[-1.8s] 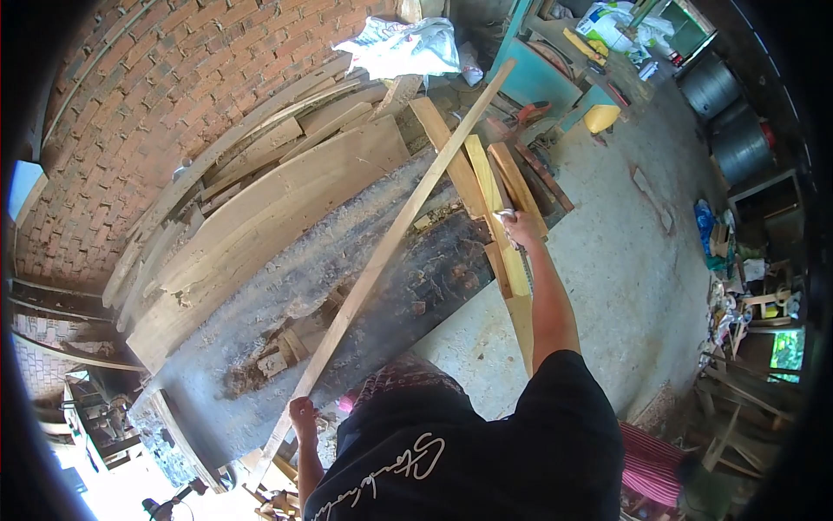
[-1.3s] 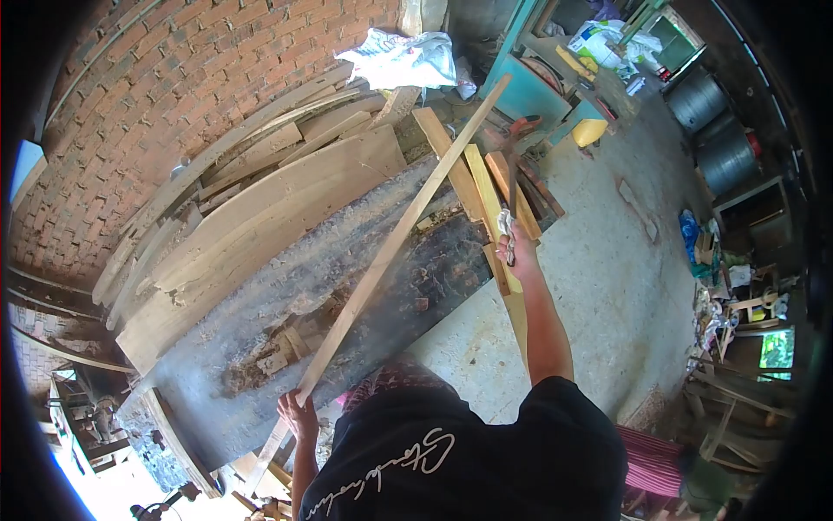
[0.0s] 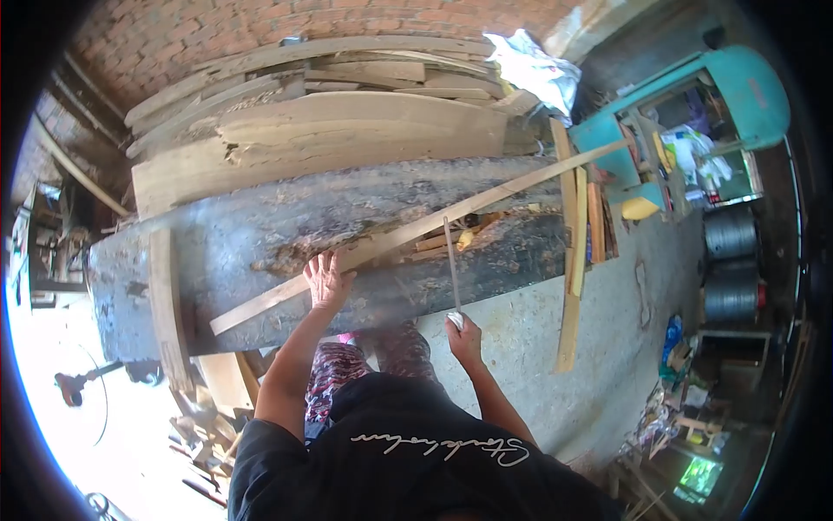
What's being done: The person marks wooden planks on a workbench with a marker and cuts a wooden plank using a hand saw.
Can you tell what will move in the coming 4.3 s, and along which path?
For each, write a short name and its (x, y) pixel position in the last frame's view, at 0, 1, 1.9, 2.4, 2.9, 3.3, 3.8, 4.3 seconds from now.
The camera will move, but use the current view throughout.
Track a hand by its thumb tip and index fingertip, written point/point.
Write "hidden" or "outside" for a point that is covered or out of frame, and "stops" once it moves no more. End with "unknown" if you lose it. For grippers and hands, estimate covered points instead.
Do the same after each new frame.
long thin wooden plank: (416, 228) (412, 261) (430, 249) (429, 246) (432, 241) stops
hand saw with white-wrapped handle: (453, 274) (421, 291) (396, 285) (395, 283) (389, 272) (392, 273) (390, 273) (381, 265)
left hand: (351, 277)/(342, 248) (353, 312)/(344, 296) (365, 260)/(358, 262) (365, 259)/(363, 268) stops
right hand: (448, 319)/(451, 317) (431, 330)/(433, 335) (417, 318)/(422, 318) (411, 317)/(419, 318) (406, 304)/(413, 304) (409, 303)/(415, 303) (409, 299)/(416, 299) (398, 290)/(404, 290)

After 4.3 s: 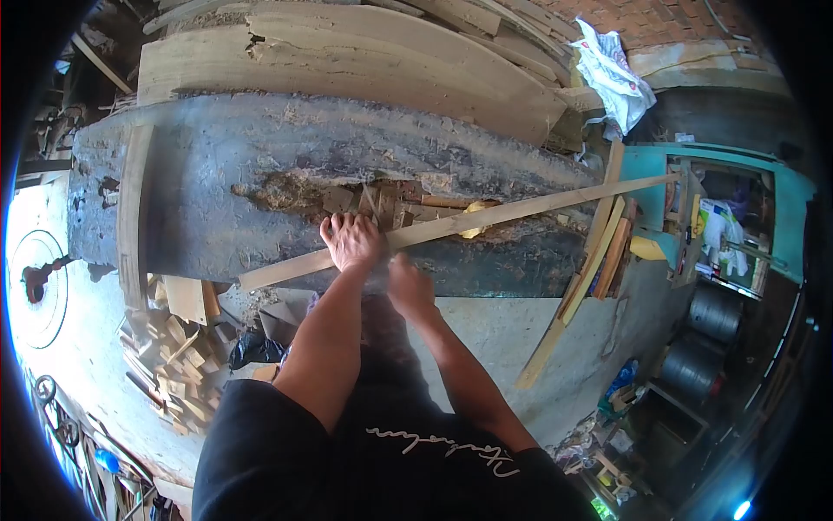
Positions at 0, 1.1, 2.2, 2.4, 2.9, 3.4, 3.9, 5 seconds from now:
hand saw with white-wrapped handle: (381, 232) (382, 231) (389, 247) (392, 251) (388, 241) (394, 251) (388, 243) (390, 239)
right hand: (391, 268)/(397, 268) (390, 266)/(398, 266) (399, 286)/(406, 283) (401, 291)/(408, 290) (400, 278)/(406, 276) (408, 288)/(410, 284) (398, 286)/(402, 282) (402, 276)/(407, 273)

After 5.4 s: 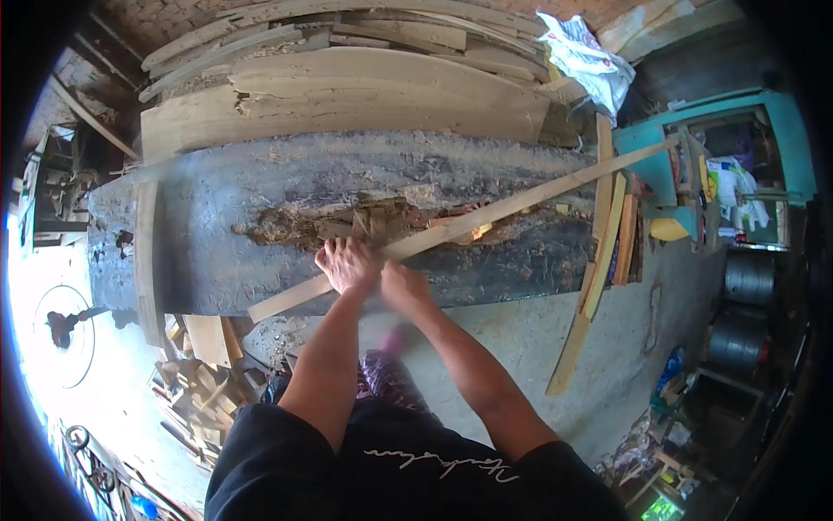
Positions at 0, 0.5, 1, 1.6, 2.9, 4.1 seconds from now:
right hand: (389, 273)/(395, 273) (391, 285)/(397, 285) (397, 294)/(403, 294) (395, 292)/(401, 290) (385, 274)/(392, 275) (383, 264)/(387, 262)

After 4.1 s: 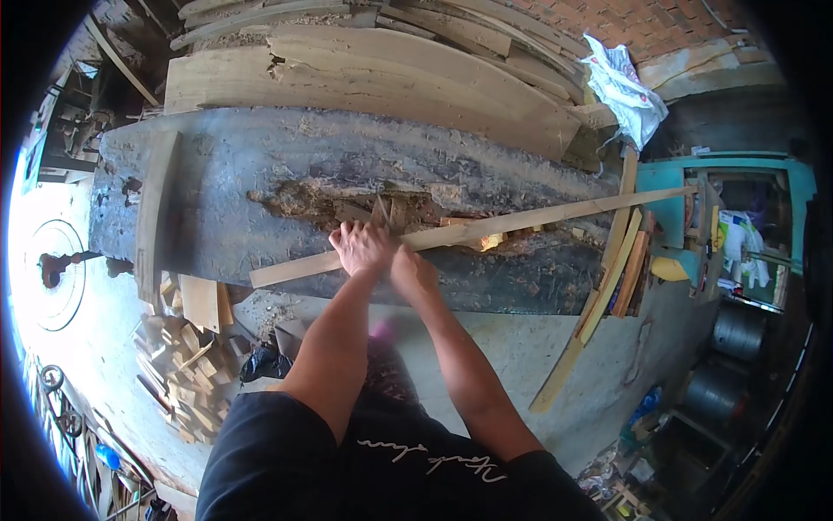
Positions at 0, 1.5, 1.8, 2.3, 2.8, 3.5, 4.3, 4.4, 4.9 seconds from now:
long thin wooden plank: (459, 233) (458, 236) (458, 234) (465, 233) (439, 234) (433, 232) (439, 236) stops
hand saw with white-wrapped handle: (392, 232) (392, 232) (394, 236) (395, 243) (378, 241) (375, 238) (379, 246) (380, 248) (374, 236)
right hand: (399, 258)/(403, 256) (401, 266)/(406, 262) (405, 271)/(409, 272) (408, 279)/(414, 280) (388, 268)/(399, 269) (379, 260)/(390, 261) (383, 271)/(395, 271) (386, 273)/(397, 274) (381, 263)/(392, 262)

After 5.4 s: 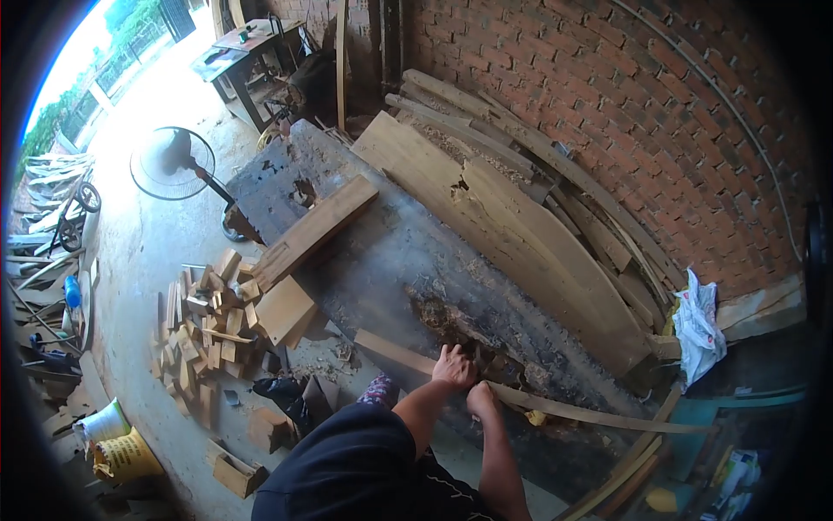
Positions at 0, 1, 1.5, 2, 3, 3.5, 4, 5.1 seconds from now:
right hand: (475, 388)/(476, 393) (473, 404)/(476, 407) (474, 405)/(475, 413) (476, 407)/(476, 414) (475, 400)/(473, 406) (475, 401)/(476, 407) (476, 383)/(476, 393) (474, 386)/(475, 393)

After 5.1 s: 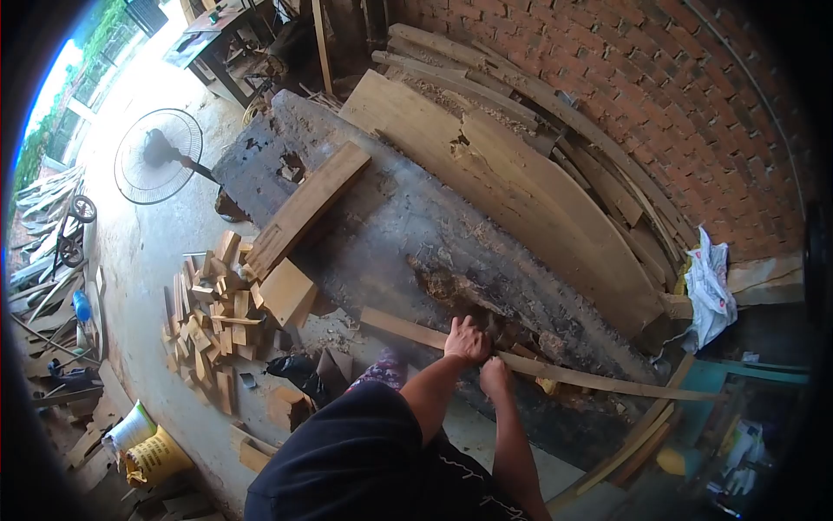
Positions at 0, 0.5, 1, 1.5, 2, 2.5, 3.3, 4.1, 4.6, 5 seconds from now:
hand saw with white-wrapped handle: (492, 345) (492, 348) (494, 359) (493, 347) (493, 347) (493, 365) (494, 362) (493, 357) (493, 356) (493, 346)
right hand: (487, 360)/(489, 367) (488, 371)/(490, 378) (489, 385)/(491, 393) (488, 363)/(489, 370) (487, 363)/(488, 370) (488, 385)/(488, 394) (488, 382)/(487, 389) (488, 384)/(486, 393) (485, 383)/(484, 391) (487, 368)/(486, 373)

